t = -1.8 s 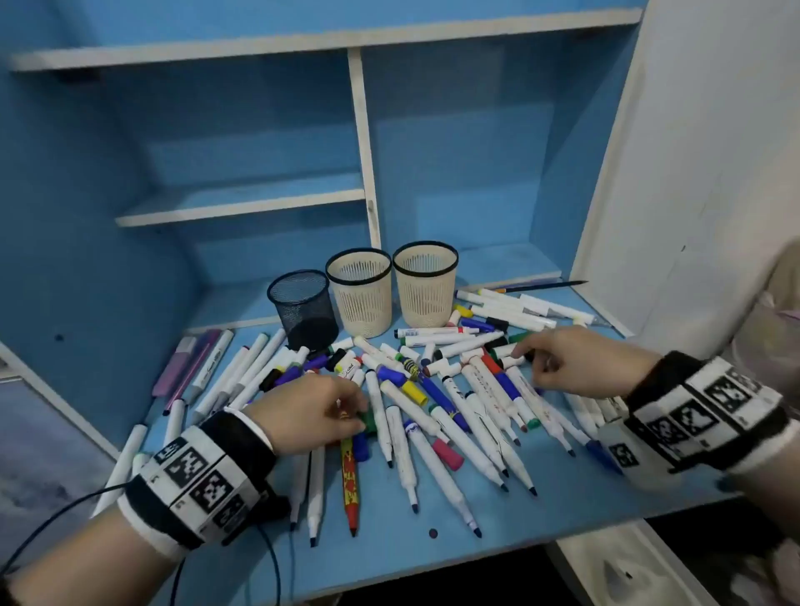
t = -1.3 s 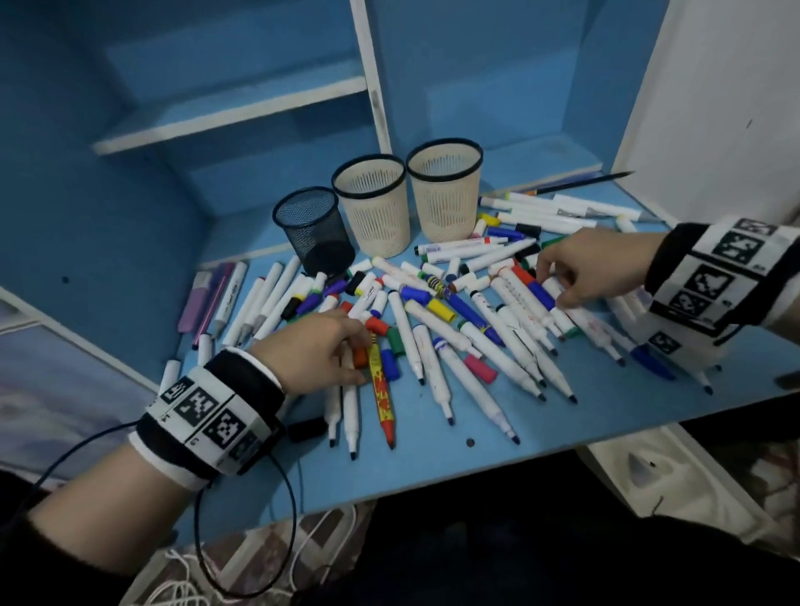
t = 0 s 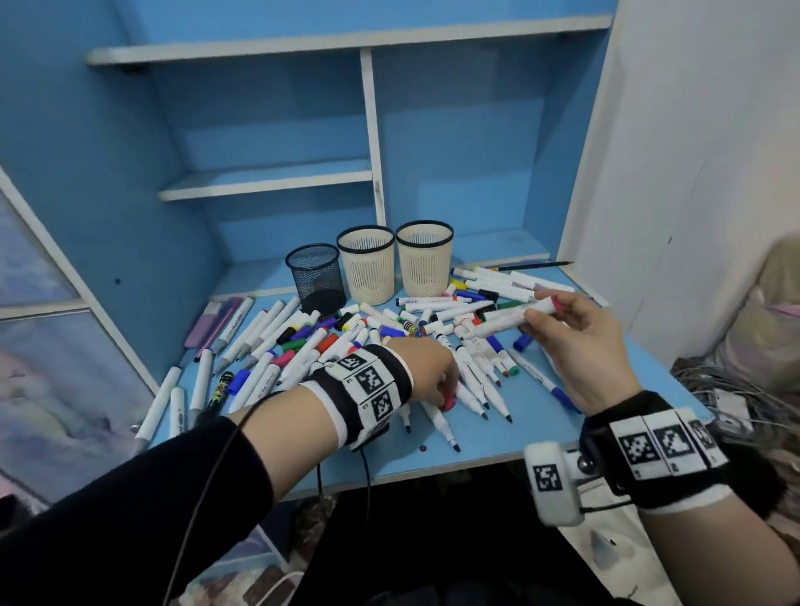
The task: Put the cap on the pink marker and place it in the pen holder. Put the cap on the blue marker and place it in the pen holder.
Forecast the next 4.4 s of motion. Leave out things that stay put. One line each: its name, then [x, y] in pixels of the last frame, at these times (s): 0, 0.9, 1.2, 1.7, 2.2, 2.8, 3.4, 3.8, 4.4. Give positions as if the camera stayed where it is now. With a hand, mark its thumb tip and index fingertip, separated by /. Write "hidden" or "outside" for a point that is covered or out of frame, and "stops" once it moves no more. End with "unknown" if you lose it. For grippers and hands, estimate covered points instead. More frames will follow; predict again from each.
white marker with pink end: [515, 319] [447, 309] [417, 309] [442, 317] [453, 317] [460, 299] [317, 216] [291, 223] [314, 264]
pink cap: [448, 404] [342, 319] [331, 322] [368, 331] [397, 331] [356, 292] [322, 260] [302, 253] hidden
white marker with blue end: [439, 422] [439, 422] [439, 422] [439, 422] [439, 422] [439, 422] [439, 422] [428, 413] [428, 376]
left hand: [447, 399]/[453, 395] [351, 325]/[344, 308] [336, 329]/[334, 313] [374, 339]/[370, 322] [388, 326]/[399, 327] [458, 309]/[460, 288] [322, 210]/[314, 181] [282, 214]/[287, 196] [314, 257]/[301, 252]
right hand: [525, 311]/[532, 295] [477, 300]/[478, 287] [445, 300]/[446, 286] [478, 307]/[475, 294] [486, 310]/[476, 296] [456, 305]/[466, 286] [426, 367]/[414, 356] [423, 410]/[413, 399] [431, 388]/[419, 343]

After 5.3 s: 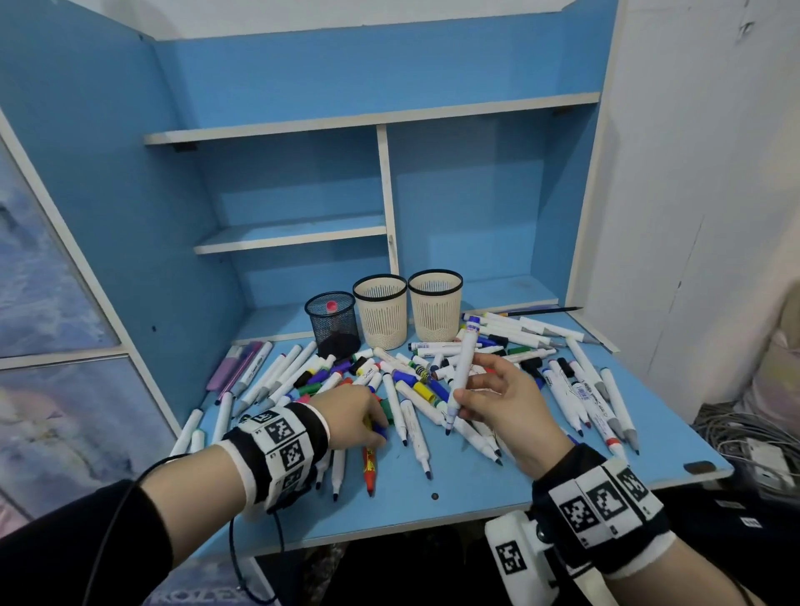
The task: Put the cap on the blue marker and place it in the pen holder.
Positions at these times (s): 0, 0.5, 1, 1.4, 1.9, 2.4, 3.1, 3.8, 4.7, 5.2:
white marker with blue end: [461, 371] [535, 359] [574, 361] [573, 367] [538, 373] [507, 349] [491, 356] [438, 352] [313, 259] [325, 297]
blue cap: hidden hidden hidden [514, 389] [483, 360] [420, 360] [430, 371] [461, 398] [323, 288] hidden
white marker with black end: [501, 435] [501, 435] [501, 435] [501, 435] [501, 435] [501, 435] [501, 435] [501, 435] [497, 434] [492, 394]
left hand: [386, 439]/[387, 426] [414, 409]/[404, 398] [504, 379]/[514, 378] [509, 387]/[516, 386] [481, 368]/[487, 359] [421, 363]/[416, 354] [424, 374]/[428, 364] [422, 325]/[425, 304] [307, 233]/[303, 229] [320, 288]/[321, 285]
right hand: [453, 391]/[461, 356] [518, 379]/[532, 349] [556, 383]/[570, 355] [559, 386]/[569, 357] [521, 387]/[563, 341] [492, 359]/[545, 315] [472, 361]/[524, 320] [441, 375]/[437, 336] [498, 441]/[490, 425] [500, 401]/[483, 366]

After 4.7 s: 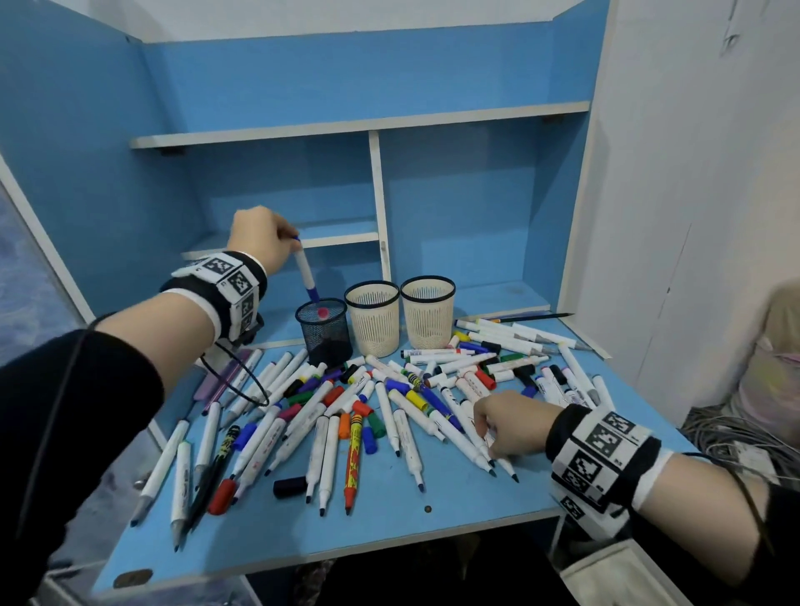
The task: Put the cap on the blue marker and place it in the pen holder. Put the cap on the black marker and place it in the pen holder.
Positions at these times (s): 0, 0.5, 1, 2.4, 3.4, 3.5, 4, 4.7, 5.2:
white marker with blue end: [304, 266] [316, 305] hidden [311, 308] stops
white marker with black end: [490, 444] [485, 403] [457, 338] [485, 380] [543, 382] [551, 382] [595, 386] [586, 392] [542, 387]
black cap: hidden hidden hidden hidden hidden hidden [525, 373] [524, 380] [478, 352]
left hand: [297, 239]/[293, 235] [311, 295]/[312, 291] [316, 317]/[318, 315] [327, 396]/[327, 389] [359, 368]/[359, 363] [378, 353]/[375, 350] [518, 372]/[530, 370] [519, 381]/[529, 372] [477, 354]/[479, 343]
right hand: [492, 450]/[484, 434] [494, 410]/[476, 374] [457, 370]/[455, 338] [476, 403]/[483, 378] [529, 404]/[536, 382] [535, 401]/[543, 381] [576, 406]/[582, 388] [564, 412]/[575, 389] [538, 376]/[531, 370]

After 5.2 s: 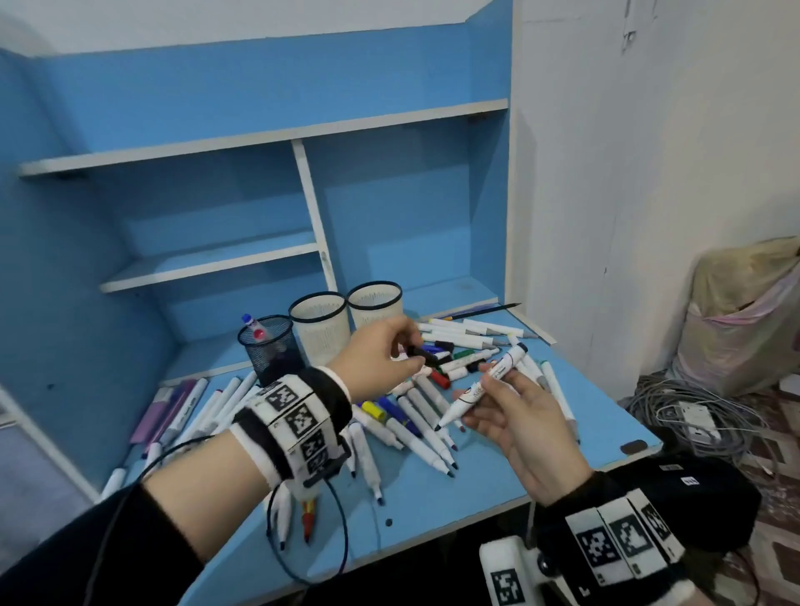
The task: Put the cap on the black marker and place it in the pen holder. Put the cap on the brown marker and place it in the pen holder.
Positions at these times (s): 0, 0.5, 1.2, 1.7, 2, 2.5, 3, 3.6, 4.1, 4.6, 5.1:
white marker with black end: [481, 386] [437, 363] [389, 365] [332, 335] [291, 269] [268, 293] [269, 328] stops
black cap: [421, 356] [355, 391] [330, 391] [275, 373] [251, 310] [256, 324] hidden hidden hidden hidden hidden
white marker with dark brown tip: [271, 485] [271, 485] [271, 485] [271, 485] [271, 486] [273, 490] [243, 461] [185, 418] [90, 444] [97, 452] [124, 440]
left hand: [421, 358]/[422, 347] [343, 394]/[356, 385] [323, 395]/[335, 383] [285, 401]/[287, 385] [271, 459]/[271, 438] [275, 459]/[271, 438] [250, 436]/[256, 419] [161, 413]/[155, 397] [39, 457]/[32, 449] [40, 475]/[38, 464] [75, 458]/[73, 448]
right hand: [480, 373]/[474, 368] [434, 360]/[476, 322] [379, 372]/[407, 336] [326, 345]/[347, 309] [292, 267]/[300, 240] [271, 284]/[265, 266] [266, 327]/[261, 318] [327, 428]/[315, 436] [305, 468]/[282, 472] [297, 408]/[286, 398] [299, 368]/[287, 373]

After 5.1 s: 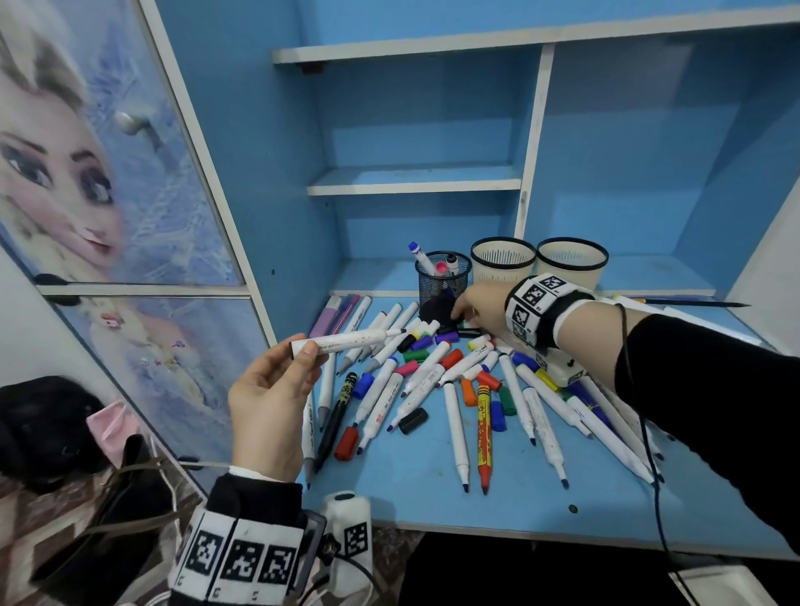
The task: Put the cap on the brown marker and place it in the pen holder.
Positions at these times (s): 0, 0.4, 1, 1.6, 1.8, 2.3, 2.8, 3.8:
white marker with dark brown tip: [344, 341] [347, 342] [410, 334] [575, 332] [612, 342] [634, 358] [599, 363] [439, 200]
dark brown cap: [469, 332] [467, 329] [512, 312] [686, 341] [710, 351] [713, 358] [673, 373] [464, 229]
thick white marker with pink end: hidden hidden hidden [664, 419] [664, 419] [664, 419] [664, 419] [628, 407]
left hand: [306, 345]/[304, 335] [309, 346]/[308, 335] [374, 342]/[365, 327] [519, 327]/[520, 315] [557, 335]/[550, 320] [585, 359]/[596, 343] [548, 346]/[554, 353] [431, 179]/[424, 166]
right hand: [473, 313]/[455, 315] [475, 331]/[462, 324] [510, 324]/[501, 305] [686, 349]/[683, 317] [703, 358]/[704, 330] [705, 359]/[705, 344] [660, 384]/[686, 390] [633, 397]/[626, 407]

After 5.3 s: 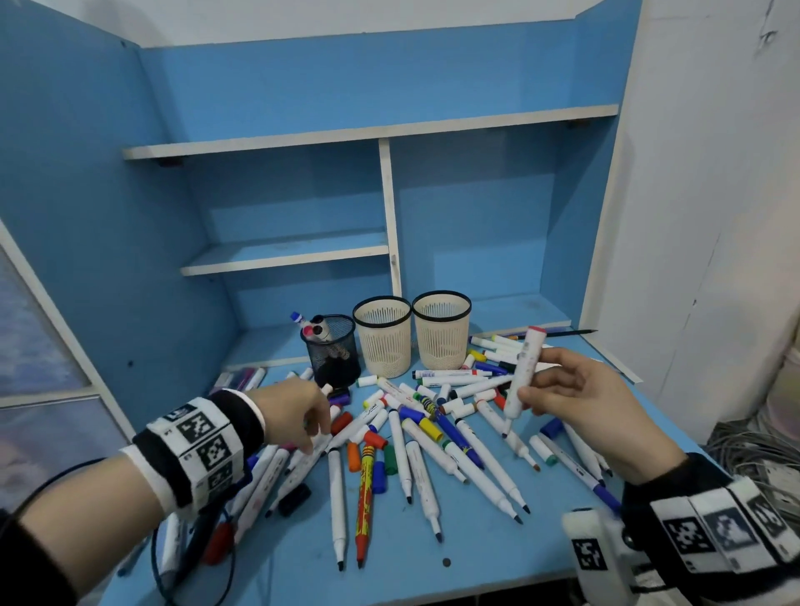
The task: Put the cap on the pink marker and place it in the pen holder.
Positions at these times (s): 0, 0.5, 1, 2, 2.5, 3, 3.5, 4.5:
thick white marker with pink end: [524, 374] [513, 402] [501, 413] [500, 380] [512, 356] [500, 372] [486, 378] [360, 317]
pink cap: hidden [293, 445] [294, 442] [374, 378] [421, 380] [422, 392] [420, 404] [344, 381]
left hand: [313, 443]/[326, 428] [287, 453]/[298, 435] [294, 445]/[296, 429] [382, 380]/[371, 374] [422, 379]/[428, 364] [430, 395]/[429, 368] [416, 373]/[427, 396] [369, 322]/[378, 296]
right hand: [517, 393]/[519, 360] [506, 420]/[508, 386] [493, 430]/[497, 395] [492, 391]/[510, 342] [520, 361]/[539, 320] [500, 373]/[519, 348] [481, 380]/[509, 353] [494, 445]/[481, 422]

